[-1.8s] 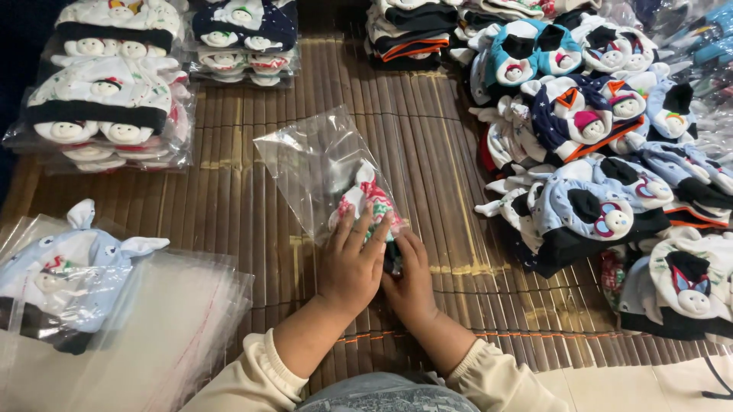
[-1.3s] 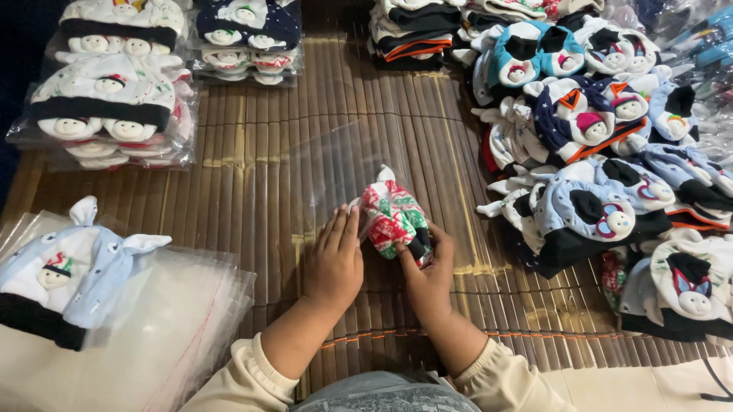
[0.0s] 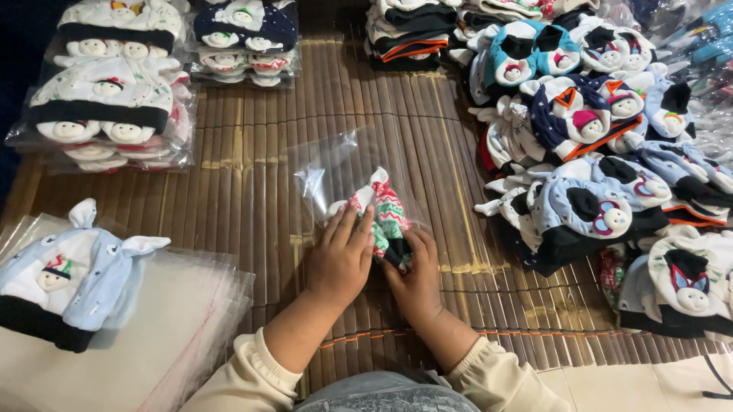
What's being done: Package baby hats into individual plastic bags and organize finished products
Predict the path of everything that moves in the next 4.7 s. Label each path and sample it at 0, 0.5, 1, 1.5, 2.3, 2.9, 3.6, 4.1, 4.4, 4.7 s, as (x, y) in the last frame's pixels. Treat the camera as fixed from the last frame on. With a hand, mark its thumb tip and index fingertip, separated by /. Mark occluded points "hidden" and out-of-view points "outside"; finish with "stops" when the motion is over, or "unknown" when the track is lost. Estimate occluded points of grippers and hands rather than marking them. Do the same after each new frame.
red and green patterned baby hat set: (378, 217) (372, 206) (366, 204) (360, 193) (363, 200) (357, 200) (350, 195) (345, 191) (341, 186) (341, 187)
clear plastic bag: (349, 191) (348, 191) (349, 195) (360, 207) (365, 214) (362, 214) (354, 210) (351, 208) stops
left hand: (373, 235)/(375, 207) (390, 251)/(389, 218) (396, 248)/(401, 211) (413, 269)/(424, 232) (408, 271)/(417, 234) (402, 278)/(414, 246) (397, 278)/(413, 247) (393, 277)/(409, 248) (390, 283)/(403, 248) (361, 259)/(360, 218)
right hand: (381, 259)/(402, 231) (386, 253)/(398, 220) (384, 259)/(401, 218) (392, 235)/(394, 207) (380, 262)/(372, 239) (367, 265)/(347, 239) (351, 249)/(335, 226) (345, 252)/(327, 236) (357, 264)/(334, 237) (376, 300)/(361, 272)

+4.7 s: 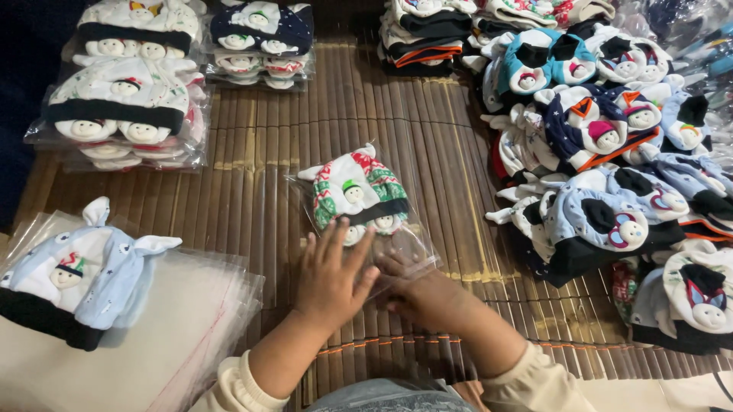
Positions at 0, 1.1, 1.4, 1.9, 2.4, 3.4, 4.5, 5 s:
left hand: (376, 268)/(375, 226) (317, 211)/(301, 187) (317, 212)/(302, 187) (317, 212)/(304, 185) (327, 224)/(316, 185) (339, 198)/(334, 165) (362, 195)/(352, 164) (366, 201)/(360, 166)
right hand: (389, 309)/(375, 280) (409, 204)/(406, 201) (408, 212)/(407, 201) (409, 204)/(408, 201) (407, 222)/(408, 204) (411, 193)/(411, 173) (363, 194)/(360, 165) (364, 195)/(366, 166)

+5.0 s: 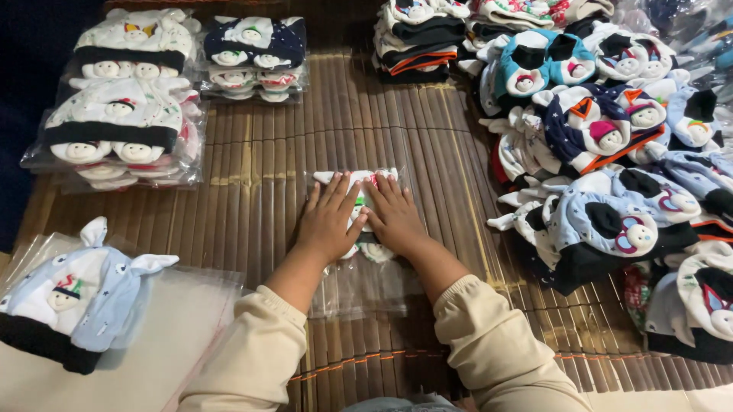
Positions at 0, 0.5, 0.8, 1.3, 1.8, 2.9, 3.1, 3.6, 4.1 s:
clear plastic bag: (359, 243) (364, 247) (365, 241) (366, 245) (366, 244) (366, 242) (366, 240) (367, 217) (368, 213)
left hand: (366, 217)/(359, 182) (336, 232)/(329, 200) (310, 259)/(302, 263) (308, 270)/(305, 267) (310, 265)/(308, 264) (314, 267)/(305, 243) (313, 264)/(307, 239) (313, 258)/(307, 222) (314, 245)/(310, 219)
right hand: (365, 211)/(366, 181) (396, 231)/(401, 200) (424, 250)/(426, 247) (423, 262)/(425, 260) (424, 260)/(422, 257) (421, 260)/(421, 251) (424, 259)/(422, 251) (433, 250)/(435, 223) (436, 240)/(449, 192)

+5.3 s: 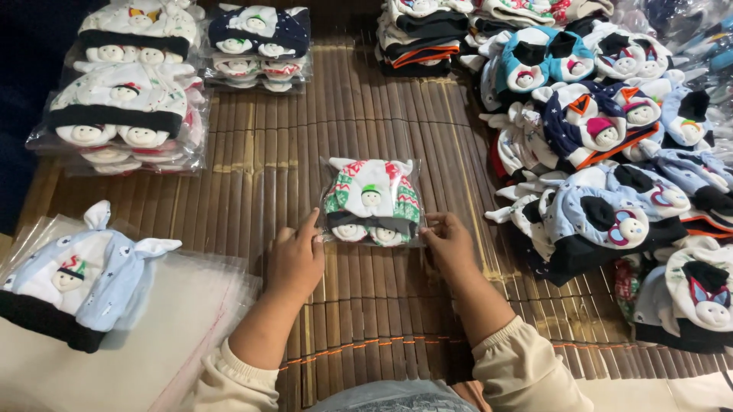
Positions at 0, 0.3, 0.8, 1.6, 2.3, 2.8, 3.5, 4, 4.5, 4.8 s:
left hand: (317, 242)/(316, 213) (318, 230)/(315, 216) (316, 238)/(310, 224) (325, 199)/(322, 208) (365, 195)/(360, 164) (367, 207)/(365, 174) (368, 207)/(366, 177) (368, 208)/(365, 178) (366, 208)/(362, 174) (367, 207)/(352, 173)
right hand: (422, 230)/(428, 215) (424, 229)/(427, 219) (425, 237)/(428, 223) (420, 198)/(422, 205) (381, 190)/(386, 164) (376, 202)/(376, 175) (375, 203)/(375, 178) (375, 205)/(376, 178) (374, 204)/(381, 179) (377, 200)/(384, 177)

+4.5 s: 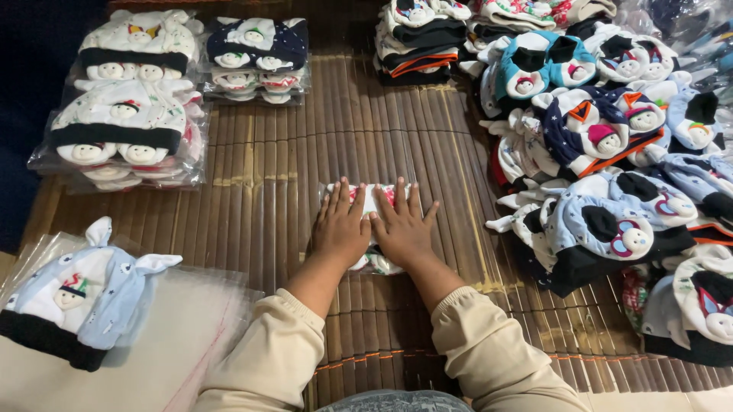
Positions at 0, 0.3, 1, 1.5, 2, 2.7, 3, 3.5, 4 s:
red and green patterned baby hat set: (369, 225) (368, 226) (371, 226) (370, 226) (370, 227) (374, 226) (374, 227) (366, 244) (301, 104)
clear plastic bag: (369, 227) (368, 228) (371, 228) (370, 227) (370, 229) (374, 229) (375, 229) (367, 247) (302, 107)
left hand: (366, 220)/(361, 186) (367, 218)/(351, 184) (369, 234)/(364, 202) (370, 236)/(363, 205) (370, 235)/(364, 204) (325, 253)/(314, 271) (329, 227)/(348, 240) (348, 242)/(335, 229) (263, 104)/(257, 89)
right hand: (373, 216)/(380, 190) (376, 212)/(384, 188) (376, 233)/(375, 204) (376, 234)/(373, 207) (376, 233)/(375, 207) (370, 281)/(359, 236) (372, 279)/(360, 237) (371, 309)/(352, 263) (368, 283)/(369, 237)

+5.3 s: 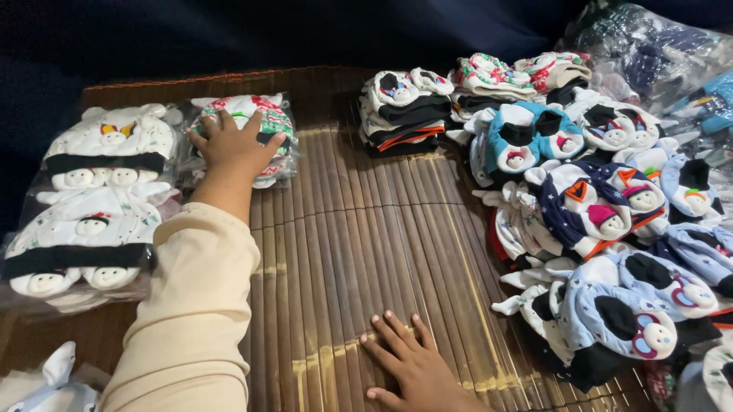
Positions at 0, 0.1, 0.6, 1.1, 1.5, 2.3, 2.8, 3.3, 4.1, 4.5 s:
stack of white, black and orange baby hats: (404, 111) (404, 111) (404, 111) (404, 111) (404, 111) (401, 105) (398, 124) (443, 200) (464, 304) (458, 298)
left hand: (282, 134)/(257, 113) (275, 137)/(253, 114) (340, 217)/(331, 176) (353, 284)/(342, 253) (355, 286)/(344, 253) (356, 284)/(342, 249) (354, 287)/(338, 251) (362, 281)/(353, 249) (381, 338)/(356, 301) (406, 272)/(391, 270)
right hand: (368, 391)/(364, 337) (367, 392)/(364, 337) (367, 390)/(363, 334) (391, 317)/(382, 268) (424, 164)/(396, 126) (399, 129)/(375, 103) (390, 141)/(375, 124) (433, 210)/(414, 202) (450, 324)/(435, 318) (527, 264)/(527, 259)

